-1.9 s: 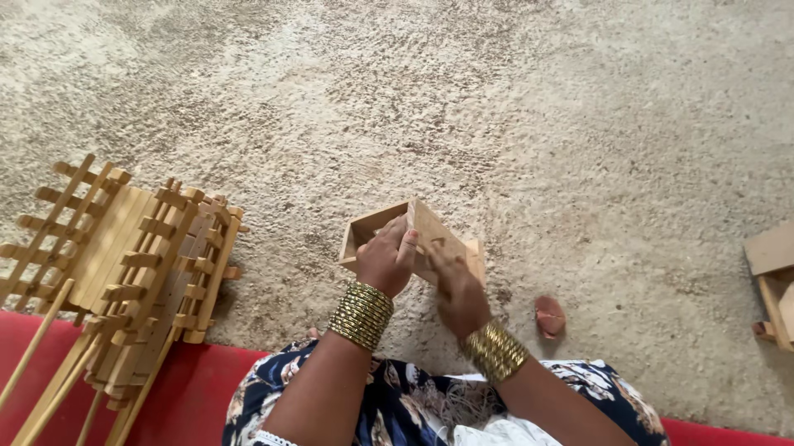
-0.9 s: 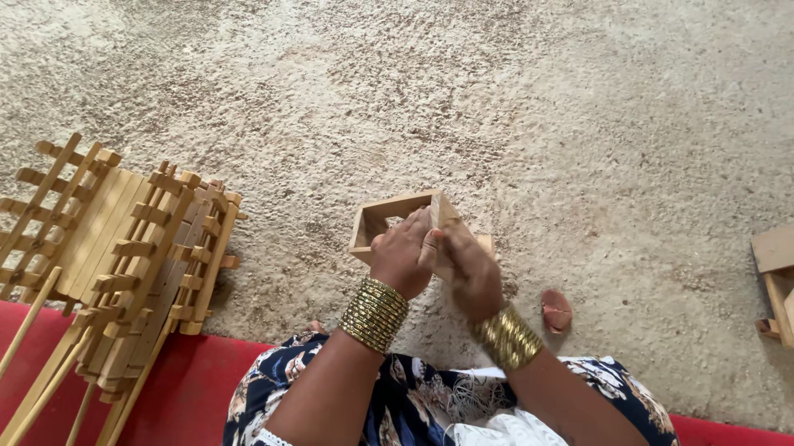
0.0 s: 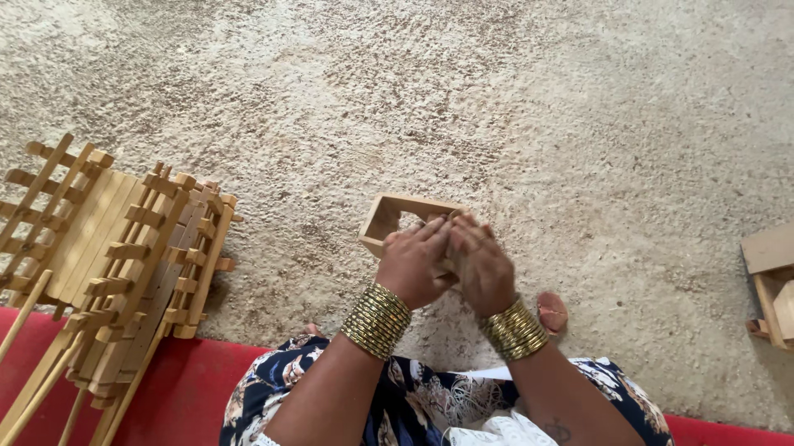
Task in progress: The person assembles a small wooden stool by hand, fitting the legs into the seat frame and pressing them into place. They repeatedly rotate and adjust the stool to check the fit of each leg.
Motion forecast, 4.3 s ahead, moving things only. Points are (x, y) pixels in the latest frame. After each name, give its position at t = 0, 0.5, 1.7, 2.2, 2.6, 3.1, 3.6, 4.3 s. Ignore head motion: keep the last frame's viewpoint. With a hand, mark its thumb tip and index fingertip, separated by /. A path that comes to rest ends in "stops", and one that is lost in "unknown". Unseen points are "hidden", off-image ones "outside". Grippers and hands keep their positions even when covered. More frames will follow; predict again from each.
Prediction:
small piece of reddish-brown sandpaper: (457, 219) (440, 233) (445, 241) (476, 217) (443, 232) (433, 240) (437, 236) hidden
left hand: (459, 279)/(447, 224) (453, 270)/(441, 224) (452, 268)/(439, 220) (453, 277)/(452, 225) (453, 278)/(442, 220) (439, 262)/(415, 212) (434, 260)/(406, 214) (442, 259)/(414, 216)
right hand: (463, 242)/(452, 231) (445, 262)/(436, 247) (447, 251)/(436, 234) (475, 237)/(472, 215) (450, 252)/(448, 231) (445, 256)/(436, 240) (445, 252)/(434, 237) (472, 268)/(463, 240)

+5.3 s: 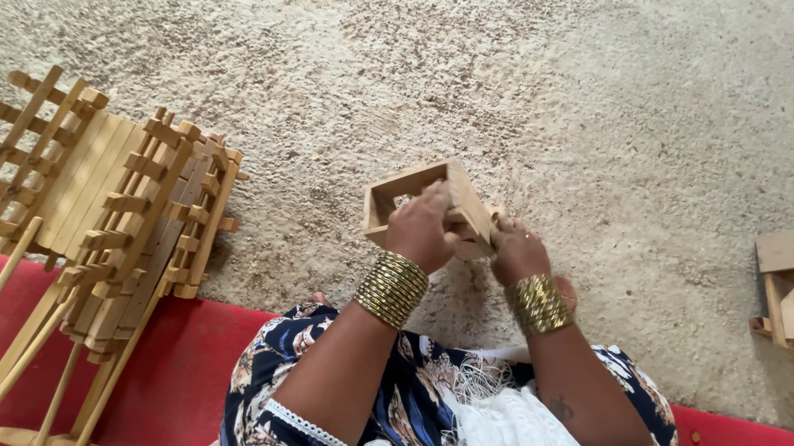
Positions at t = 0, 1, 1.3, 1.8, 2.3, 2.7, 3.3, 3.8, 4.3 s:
small piece of reddish-brown sandpaper: (498, 218) (493, 211) (498, 205) (499, 204) (500, 221) (506, 224) (506, 218) (505, 223) (511, 228)
left hand: (456, 231)/(447, 194) (437, 224)/(438, 197) (462, 227)/(455, 191) (441, 222)/(437, 188) (462, 227)/(463, 190) (430, 218)/(430, 184) (434, 214)/(428, 179) (434, 218)/(428, 180) (423, 201)/(407, 177)
right hand: (492, 245)/(487, 234) (494, 237)/(486, 218) (493, 233)/(488, 214) (492, 238)/(486, 226) (500, 225)/(499, 218) (508, 230)/(506, 222) (515, 232)/(504, 215) (518, 233)/(503, 214) (527, 234)/(511, 221)

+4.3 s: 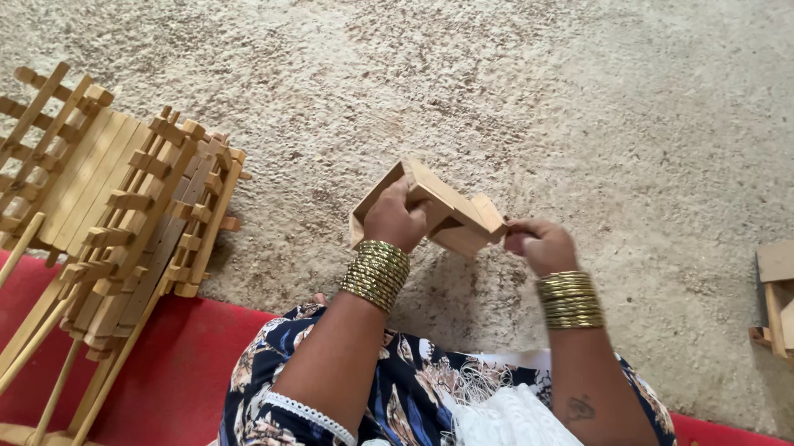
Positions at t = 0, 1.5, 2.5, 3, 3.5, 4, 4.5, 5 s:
small wooden box-shaped frame: (427, 208) (438, 211) (439, 208) (445, 208) (432, 217) (440, 221) (439, 205) (456, 208)
small piece of reddish-brown sandpaper: (512, 233) hidden (489, 229) (501, 217) (494, 220) (488, 223) (450, 223) (480, 212)
left hand: (426, 205)/(410, 180) (459, 232)/(462, 195) (450, 230)/(451, 185) (484, 247)/(470, 200) (463, 227)/(444, 193) (444, 236)/(449, 209) (438, 213)/(435, 216) (470, 205)/(462, 209)
right hand: (529, 240)/(513, 226) (490, 236)/(484, 223) (493, 242)/(487, 215) (501, 221)/(493, 206) (490, 224)/(484, 207) (503, 219)/(489, 207) (454, 252)/(446, 240) (482, 224)/(482, 210)

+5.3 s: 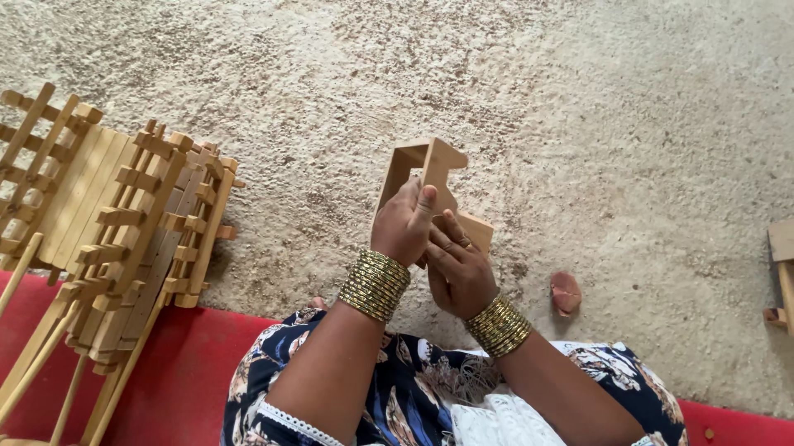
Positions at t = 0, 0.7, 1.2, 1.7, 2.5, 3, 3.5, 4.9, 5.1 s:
small wooden box-shaped frame: (434, 201) (449, 205) (466, 204) (469, 204) (465, 212) (443, 200) (441, 202) (462, 216) (444, 219)
small piece of reddish-brown sandpaper: (480, 199) (498, 187) (509, 178) (506, 188) (516, 193) hidden hidden hidden hidden
left hand: (433, 186)/(432, 187) (465, 207)/(462, 207) (499, 240)/(477, 228) (516, 285)/(483, 223) (496, 239)/(476, 235) (455, 201)/(449, 217) (442, 193)/(438, 196) (479, 224)/(463, 206) (463, 213)/(449, 210)
right hand: (432, 255)/(423, 238) (461, 210)/(469, 209) (510, 198)/(491, 190) (483, 225)/(491, 196) (520, 202)/(522, 177) (445, 225)/(446, 200) (437, 246)/(415, 230) (489, 220)/(487, 210) (488, 231)/(478, 222)

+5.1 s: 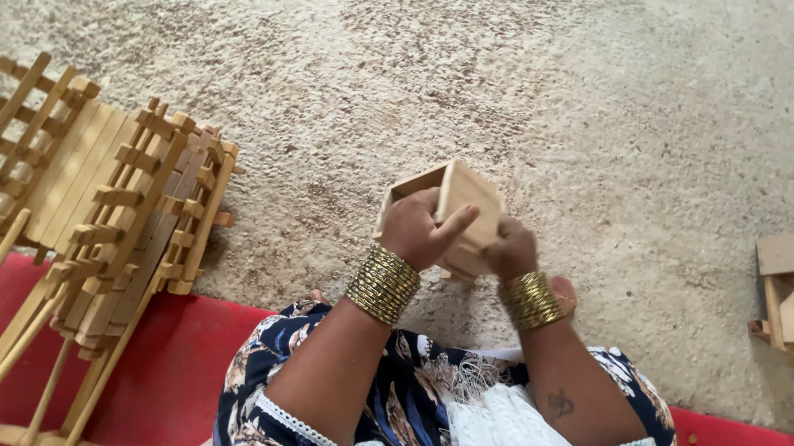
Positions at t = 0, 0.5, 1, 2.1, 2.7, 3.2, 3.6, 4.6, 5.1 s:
small wooden box-shaped frame: (449, 217) (452, 227) (456, 228) (435, 215) (431, 212) (428, 208) (419, 216) (411, 210) (411, 211)
small piece of reddish-brown sandpaper: hidden hidden hidden (485, 218) (481, 210) (471, 201) (469, 220) (475, 211) (468, 215)
left hand: (470, 211)/(454, 208) (474, 217)/(465, 202) (484, 228)/(472, 203) (435, 183)/(429, 176) (428, 168)/(424, 175) (448, 183)/(445, 189) (397, 166)/(407, 181) (377, 169)/(398, 171) (378, 169)/(399, 171)
right hand: (489, 231)/(479, 222) (485, 243)/(483, 243) (476, 226)/(471, 219) (485, 225)/(477, 224) (499, 227)/(483, 214) (458, 238)/(454, 233) (482, 223)/(472, 216) (487, 220)/(473, 206) (477, 224)/(462, 220)

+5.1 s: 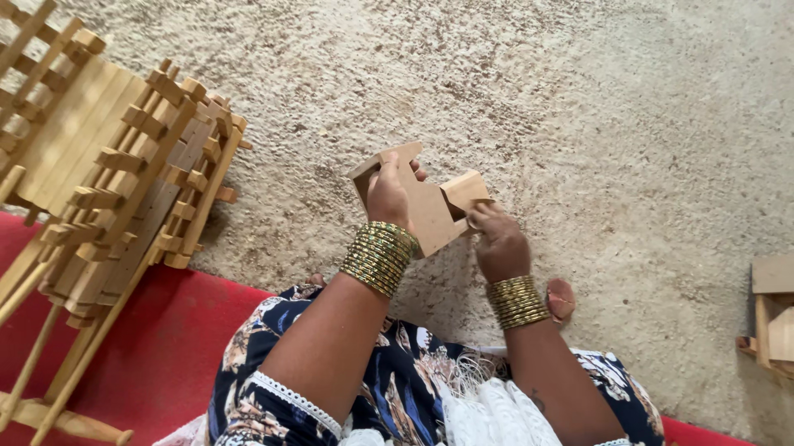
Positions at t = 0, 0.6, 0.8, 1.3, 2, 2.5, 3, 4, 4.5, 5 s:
small wooden box-shaped frame: (422, 201) (440, 199) (443, 199) (464, 199) (484, 230) (482, 214) (472, 213) (489, 231) (465, 228) (465, 226)
small piece of reddish-brown sandpaper: (478, 211) (454, 213) (449, 212) (515, 202) (547, 192) (516, 194) (503, 199) (507, 196) (501, 188) (488, 186)
left hand: (392, 155)/(413, 159) (429, 156)/(445, 162) (430, 162)/(445, 161) (479, 191)/(491, 190) (514, 265)/(489, 248) (491, 192)/(488, 179) (473, 184)/(465, 177) (492, 232)/(495, 221) (460, 205)/(453, 203) (458, 202)/(453, 198)
right hand: (486, 220)/(470, 215) (455, 225)/(453, 204) (448, 234)/(446, 216) (518, 205)/(516, 206) (558, 190)/(553, 184) (515, 195)/(509, 198) (504, 200)/(501, 195) (511, 201)/(504, 195) (496, 207)/(497, 196) (499, 216)/(494, 197)

